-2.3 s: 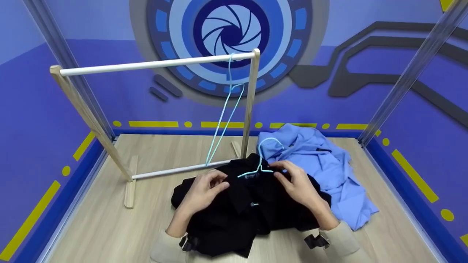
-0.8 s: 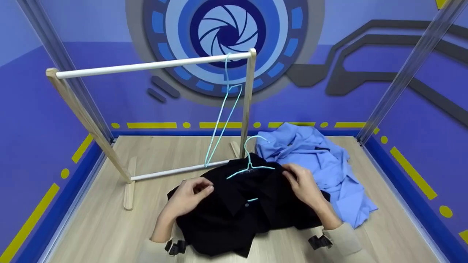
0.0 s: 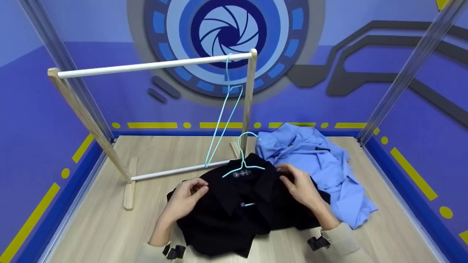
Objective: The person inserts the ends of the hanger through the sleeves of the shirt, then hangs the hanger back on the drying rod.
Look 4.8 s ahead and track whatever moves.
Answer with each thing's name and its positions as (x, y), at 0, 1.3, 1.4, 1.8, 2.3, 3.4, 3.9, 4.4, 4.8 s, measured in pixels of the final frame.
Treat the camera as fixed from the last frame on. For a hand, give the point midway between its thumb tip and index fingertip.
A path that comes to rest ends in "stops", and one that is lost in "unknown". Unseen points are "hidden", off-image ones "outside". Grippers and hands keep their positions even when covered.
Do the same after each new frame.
black shirt: (243, 207) (240, 204) (240, 204) (238, 203) (234, 202) (223, 200) (220, 199) (216, 200) (213, 199)
turquoise wire hanger: (243, 166) (222, 160) (220, 160) (215, 158) (210, 157) (195, 153) (191, 151) (186, 153) (181, 152)
left hand: (211, 190) (197, 189) (196, 189) (191, 188) (186, 188) (174, 189) (170, 188) (166, 191) (161, 191)
right hand: (281, 174) (291, 182) (291, 183) (294, 184) (303, 182) (291, 195) (280, 198) (276, 200) (271, 203)

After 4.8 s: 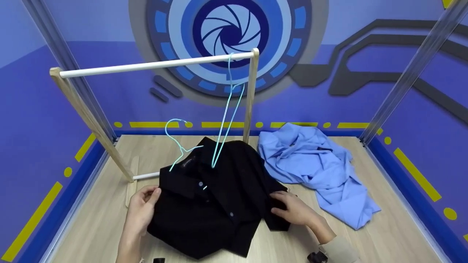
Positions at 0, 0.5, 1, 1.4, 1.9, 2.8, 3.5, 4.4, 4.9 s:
black shirt: (214, 199) (211, 193) (207, 188) (205, 186) (204, 183) (203, 178) (201, 175) (200, 167) (199, 162)
turquoise wire hanger: (183, 151) (173, 145) (167, 139) (166, 137) (163, 133) (161, 126) (162, 120) (160, 109) (157, 102)
left hand: (163, 190) (157, 188) (152, 185) (152, 184) (152, 181) (151, 178) (151, 172) (149, 162) (147, 156)
right hand: (273, 203) (271, 202) (273, 203) (277, 202) (275, 201) (270, 202) (264, 202) (262, 200) (265, 198)

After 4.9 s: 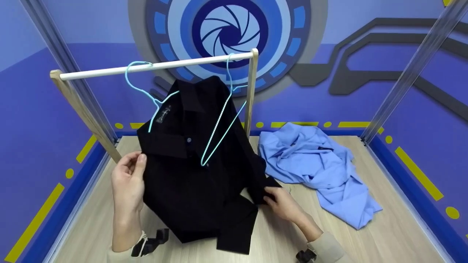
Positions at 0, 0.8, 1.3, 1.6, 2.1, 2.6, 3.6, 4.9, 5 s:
left hand: (148, 157) (151, 150) (154, 150) (153, 150) (151, 150) (148, 151) (156, 160) (191, 172) (193, 173)
right hand: (265, 198) (265, 199) (265, 200) (263, 205) (252, 212) (245, 214) (231, 208) (265, 173) (270, 170)

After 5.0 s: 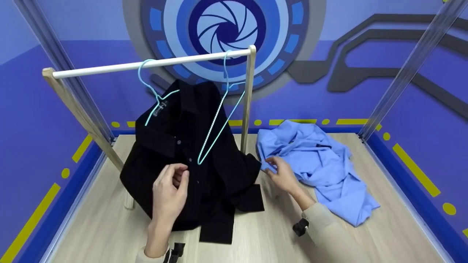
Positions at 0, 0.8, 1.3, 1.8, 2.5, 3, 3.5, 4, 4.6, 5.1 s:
light blue shirt: (318, 164) (319, 163) (318, 164) (319, 168) (317, 173) (315, 176) (312, 180) (309, 181) (302, 183) (297, 183)
left hand: (190, 172) (198, 182) (207, 188) (222, 196) (245, 212) (255, 217) (260, 214) (261, 207) (261, 202) (260, 200)
right hand: (269, 168) (298, 164) (298, 171) (298, 177) (298, 187) (296, 189) (295, 195) (293, 199) (286, 205) (280, 207)

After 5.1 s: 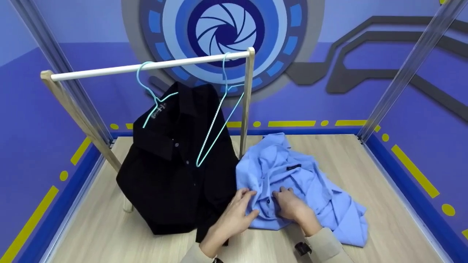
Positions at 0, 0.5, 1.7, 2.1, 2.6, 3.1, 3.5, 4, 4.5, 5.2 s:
light blue shirt: (296, 185) (292, 185) (289, 186) stops
left hand: (260, 202) (260, 199) (256, 202) (257, 204) (252, 208) (256, 212) (258, 212) (258, 207) (261, 200) (261, 198)
right hand: (280, 208) (277, 210) (275, 210) (275, 210) (275, 209) (276, 210) (276, 211) (276, 208) (279, 201) (315, 173)

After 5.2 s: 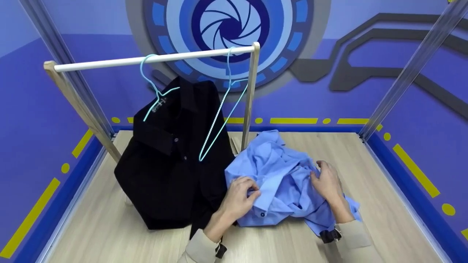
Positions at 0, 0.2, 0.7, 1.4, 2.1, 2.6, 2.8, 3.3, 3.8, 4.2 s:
left hand: (262, 194) (262, 193) (261, 188) (256, 187) (255, 187) (256, 190) (257, 192) (250, 187) (244, 176) (240, 178)
right hand: (316, 170) (316, 174) (317, 175) (302, 181) (306, 177) (307, 173) (311, 171) (318, 167) stops

